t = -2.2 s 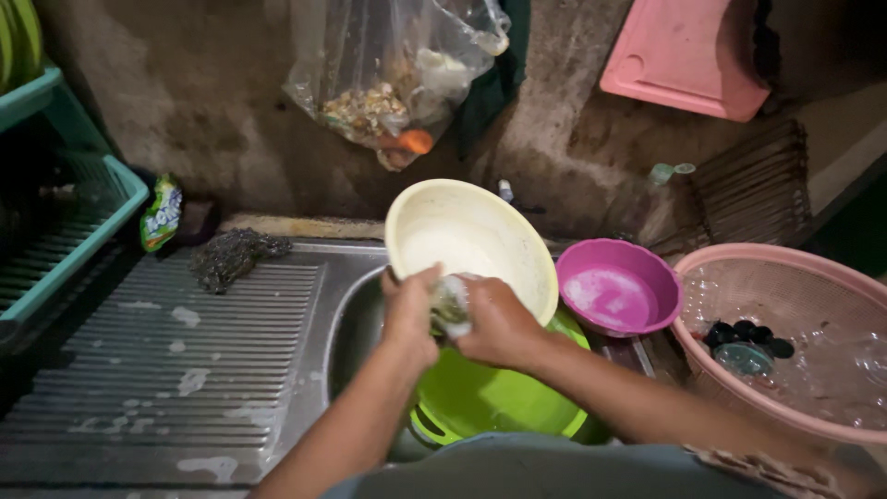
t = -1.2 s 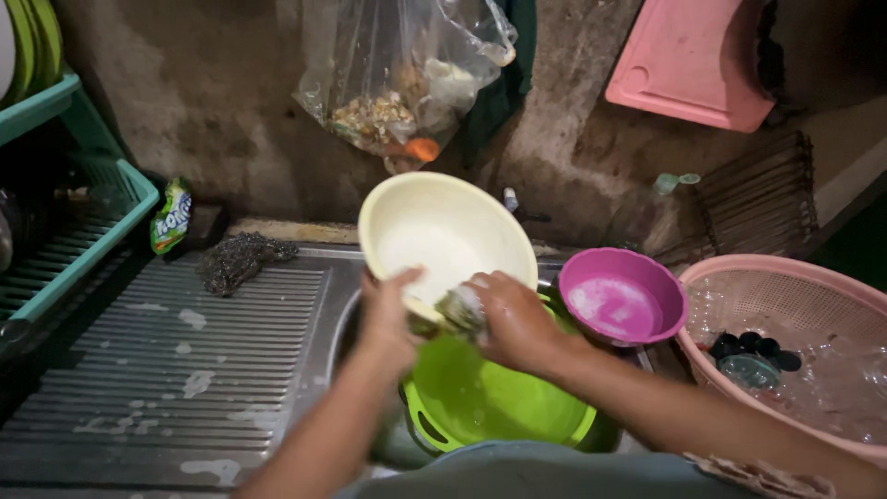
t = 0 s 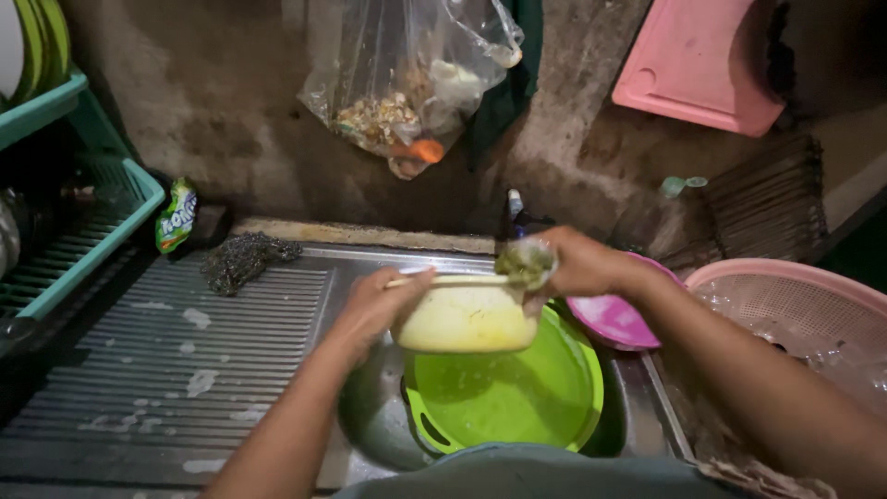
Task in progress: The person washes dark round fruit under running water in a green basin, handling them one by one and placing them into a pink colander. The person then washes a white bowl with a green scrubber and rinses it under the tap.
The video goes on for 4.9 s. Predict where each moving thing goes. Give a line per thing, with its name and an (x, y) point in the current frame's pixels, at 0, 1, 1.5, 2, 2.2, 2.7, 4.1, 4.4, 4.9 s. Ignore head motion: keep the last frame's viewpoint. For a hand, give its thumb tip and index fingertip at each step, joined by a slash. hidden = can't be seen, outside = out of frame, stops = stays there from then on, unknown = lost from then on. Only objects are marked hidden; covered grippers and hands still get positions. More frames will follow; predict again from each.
cream plastic bowl: (466, 313) (468, 318) (470, 307) (469, 313) (456, 320) (418, 262) (422, 301) (428, 305) (390, 309)
green scrubber: (524, 262) (475, 226) (484, 231) (487, 238) (469, 228) (466, 291) (468, 237) (419, 257) (579, 300)
left hand: (430, 278)/(419, 293) (462, 256)/(455, 265) (454, 248)/(454, 273) (454, 254)/(455, 276) (436, 244)/(442, 269) (355, 241)/(385, 223) (351, 219)/(387, 233) (360, 217)/(388, 233) (353, 231)/(365, 243)
right hand: (529, 306)/(505, 279) (467, 206)/(471, 215) (485, 205)/(477, 216) (477, 226)/(466, 217) (456, 223)/(466, 224) (465, 306)/(467, 265) (467, 241)/(464, 206) (414, 263)/(404, 227) (584, 270)/(566, 274)

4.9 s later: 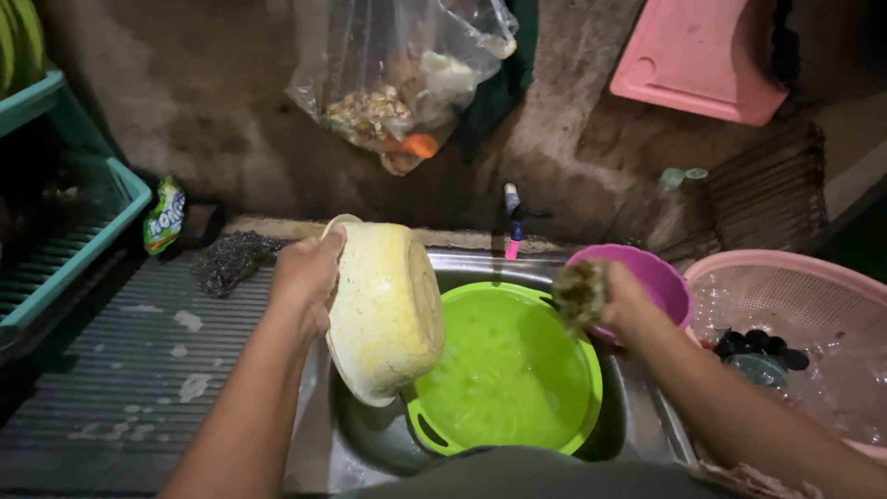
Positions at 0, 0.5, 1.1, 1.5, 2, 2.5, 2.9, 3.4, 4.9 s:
cream plastic bowl: (384, 308) (377, 312) (365, 317) (370, 320) (366, 331) (359, 324) (364, 326) (353, 314) (337, 356)
left hand: (342, 228)/(356, 240) (341, 247)/(354, 253) (362, 273)/(367, 267) (361, 275)/(363, 273) (361, 275)/(362, 273) (349, 268)/(348, 267) (370, 270)/(371, 263) (351, 238)/(327, 230) (316, 293)/(321, 265)
right hand: (585, 260)/(566, 265) (590, 296)/(573, 303) (409, 279)/(396, 287) (496, 347)/(494, 356) (405, 260)/(391, 255) (513, 375)/(499, 381) (390, 247)/(378, 234) (373, 301)/(366, 297) (443, 342)/(417, 347)

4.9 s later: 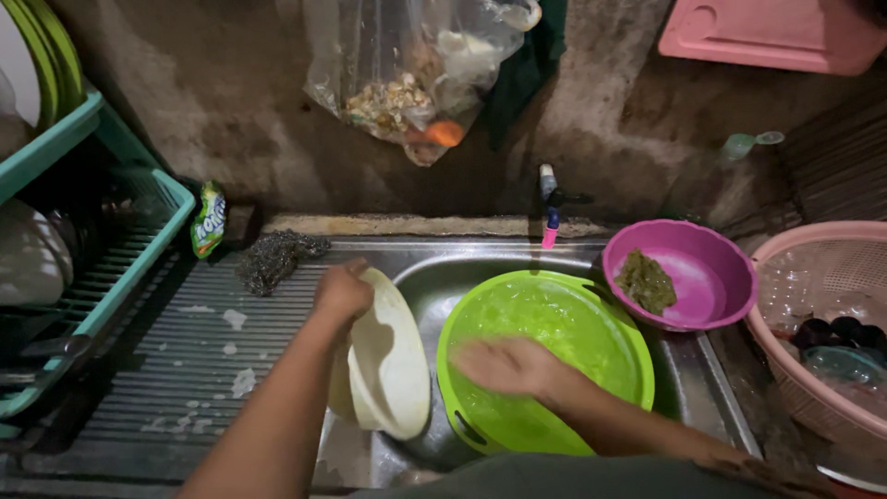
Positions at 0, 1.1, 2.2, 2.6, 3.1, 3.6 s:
cream plastic bowl: (383, 353) (371, 311) (394, 345) (388, 353) (402, 339) (400, 326)
left hand: (359, 292)/(362, 263) (331, 300)/(332, 245) (365, 294)/(370, 258) (362, 302)/(370, 266) (375, 308)/(374, 265) (364, 304)/(368, 254)
right hand: (489, 337)/(463, 342) (515, 343)/(518, 343) (501, 334)/(476, 338) (541, 329)/(545, 329) (451, 308)/(426, 315) (584, 371)/(590, 376)

